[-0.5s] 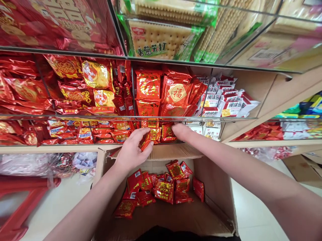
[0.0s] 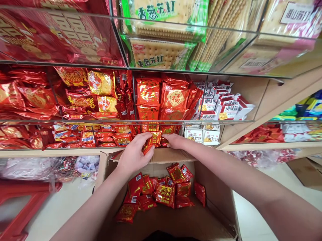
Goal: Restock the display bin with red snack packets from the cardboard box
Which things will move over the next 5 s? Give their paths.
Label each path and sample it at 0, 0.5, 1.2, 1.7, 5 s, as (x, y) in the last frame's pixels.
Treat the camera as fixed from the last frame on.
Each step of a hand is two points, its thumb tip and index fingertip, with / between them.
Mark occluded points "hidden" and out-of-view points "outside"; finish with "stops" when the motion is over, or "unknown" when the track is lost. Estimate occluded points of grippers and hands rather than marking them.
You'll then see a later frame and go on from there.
red snack packet with gold lettering: (148, 145) (144, 146) (158, 177) (182, 138) hidden
left hand: (152, 147)/(153, 135) (151, 152)/(150, 134) (154, 180)/(144, 158) (130, 159)/(134, 154) (125, 147)/(127, 150)
right hand: (167, 146)/(162, 136) (160, 144)/(157, 142) (165, 184)/(162, 172) (185, 141)/(190, 137) unknown

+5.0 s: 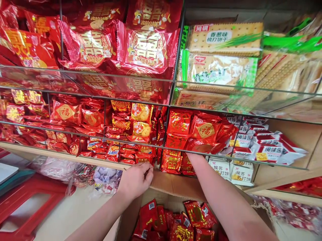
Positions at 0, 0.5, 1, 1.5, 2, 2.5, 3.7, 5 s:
red snack packet with gold lettering: (182, 234) (182, 234) (182, 234) (182, 234) outside outside (197, 163) hidden
left hand: (150, 169)/(151, 173) (152, 170)/(152, 171) (152, 171)/(151, 172) (154, 170)/(152, 171) (154, 169)/(152, 170) outside/(181, 231) (167, 171)/(167, 168) (159, 178)/(165, 176)

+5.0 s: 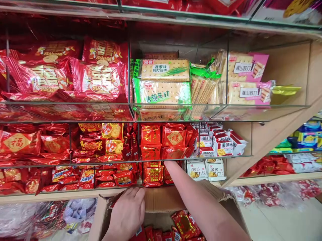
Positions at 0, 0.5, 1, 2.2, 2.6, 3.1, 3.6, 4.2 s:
red snack packet with yellow print: hidden hidden hidden (179, 221) (183, 223) outside (182, 224) (173, 182)
red snack packet with gold emblem: hidden hidden hidden (196, 206) (206, 211) (175, 235) hidden hidden
left hand: (139, 198)/(146, 193) (140, 199)/(145, 198) (141, 200)/(145, 200) (177, 222)/(171, 195) (177, 226)/(175, 209) outside/(186, 217) (175, 214)/(172, 201) (147, 187)/(147, 183)

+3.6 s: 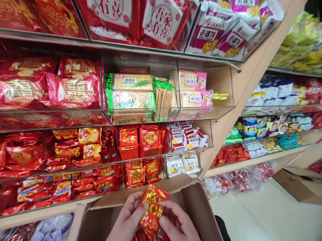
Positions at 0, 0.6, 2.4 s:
red snack packet with yellow print: (153, 206) (151, 177) hidden
left hand: (147, 198)/(147, 191) (127, 184)/(128, 182) (125, 191)/(128, 191)
right hand: (163, 216)/(159, 203) (160, 172)/(156, 167) (147, 157)/(145, 154)

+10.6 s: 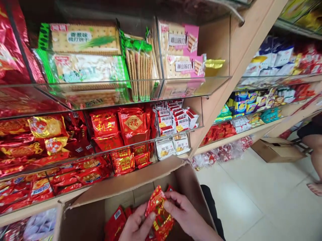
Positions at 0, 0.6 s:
left hand: (155, 212)/(159, 203) (150, 206)/(157, 208)

